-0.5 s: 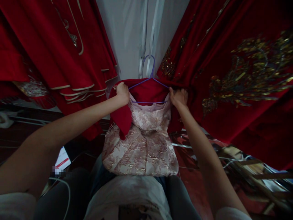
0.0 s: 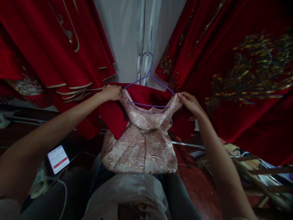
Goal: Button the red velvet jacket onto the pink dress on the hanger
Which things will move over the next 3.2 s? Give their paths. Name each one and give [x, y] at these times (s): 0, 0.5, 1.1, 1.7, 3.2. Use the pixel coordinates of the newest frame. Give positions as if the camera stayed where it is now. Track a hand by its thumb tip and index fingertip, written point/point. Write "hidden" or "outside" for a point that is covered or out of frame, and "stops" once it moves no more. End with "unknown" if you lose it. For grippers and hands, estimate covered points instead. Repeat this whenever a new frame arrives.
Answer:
red velvet jacket: [133, 99] [118, 124] stops
right hand: [178, 94]/[176, 98] [187, 96]/[184, 95] [170, 109]/[168, 110] [194, 109]/[192, 109] [172, 92]/[172, 98]

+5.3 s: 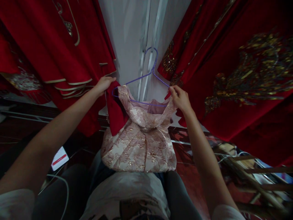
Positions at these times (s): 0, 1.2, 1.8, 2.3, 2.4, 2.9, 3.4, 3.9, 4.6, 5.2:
red velvet jacket: [115, 110] [122, 106] [126, 102] [129, 102] [130, 102] [134, 102] [141, 104] stops
pink brocade dress: [141, 137] [140, 150] stops
left hand: [117, 80]/[116, 83] [133, 79]/[131, 83] [133, 83]/[131, 84] [132, 83]/[132, 85] [133, 83]/[132, 85] [134, 85]/[133, 86] [135, 87]/[134, 87] [139, 112]/[139, 106] [139, 105]/[137, 103] [141, 108]/[141, 106]
right hand: [171, 88]/[168, 92] [144, 93]/[139, 91] [150, 100]/[153, 97] [162, 92]/[161, 87] [170, 91]/[168, 87] [193, 101]/[190, 99] [144, 105]/[144, 100] [145, 107]/[146, 102] [143, 106]/[145, 103] [144, 105]/[144, 103]

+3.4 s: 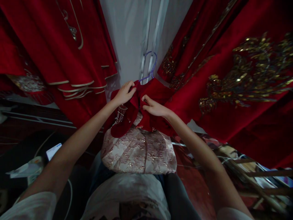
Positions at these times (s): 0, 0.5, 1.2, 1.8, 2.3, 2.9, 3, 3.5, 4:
left hand: [136, 89]/[135, 89] [140, 113]/[139, 108] [139, 106]/[138, 104] [142, 109]/[141, 108] [141, 110]/[142, 110] [144, 108]/[146, 109] [144, 108]/[146, 109] [140, 112]/[149, 120] [140, 118]/[138, 118]
right hand: [144, 106]/[144, 102] [146, 108]/[146, 104] [143, 107]/[145, 105] [144, 106]/[144, 105] [144, 108]/[144, 104] [143, 123]/[152, 100] [146, 122]/[150, 102] [152, 121]/[148, 112] [141, 125]/[142, 117]

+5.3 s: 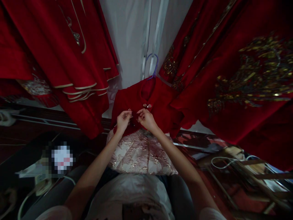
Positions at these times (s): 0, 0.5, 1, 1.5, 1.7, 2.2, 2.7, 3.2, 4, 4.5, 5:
left hand: [130, 113]/[131, 112] [130, 114]/[130, 113] [131, 114]/[132, 113] [129, 113]/[129, 111] [130, 113]/[130, 112] [129, 112]/[130, 110] [130, 114]/[130, 111] [130, 112]/[130, 110] [137, 127]/[136, 125] stops
right hand: [140, 118]/[138, 114] [151, 120]/[150, 113] [138, 115]/[138, 113] [131, 112]/[134, 109] [131, 112]/[135, 109] [132, 112]/[134, 111] [132, 112]/[134, 111] [135, 112]/[134, 111] [144, 129]/[144, 126] [145, 132]/[146, 130] [144, 124]/[142, 119]

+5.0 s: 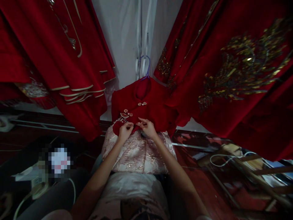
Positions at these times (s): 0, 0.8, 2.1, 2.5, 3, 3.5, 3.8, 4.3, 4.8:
left hand: [132, 126]/[133, 124] [133, 126]/[132, 124] [132, 127]/[133, 125] [133, 127]/[133, 124] [133, 127]/[133, 125] [133, 128]/[132, 124] [133, 127]/[132, 126] [132, 124]/[131, 123] [130, 113]/[131, 113]
right hand: [139, 123]/[138, 118] [136, 126]/[133, 121] [136, 124]/[134, 124] [135, 125]/[134, 123] [135, 124]/[134, 124] [141, 122]/[140, 122] [136, 127]/[137, 125] [137, 128]/[138, 127] [145, 129]/[144, 128]

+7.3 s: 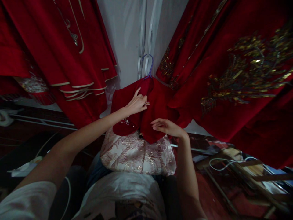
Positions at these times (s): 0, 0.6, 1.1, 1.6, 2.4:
red velvet jacket: [145, 109] [144, 109] [143, 99] [140, 95] [115, 119]
pink brocade dress: [138, 154] [138, 154] [138, 154] [138, 154] [140, 137]
left hand: [147, 105]/[146, 103] [146, 105]/[145, 104] [128, 103]/[127, 106] [129, 93]/[129, 92] [115, 100]/[112, 101]
right hand: [154, 128]/[151, 124] [154, 101]/[152, 95] [156, 93]/[166, 92] [171, 88]/[174, 94] [184, 99]/[183, 99]

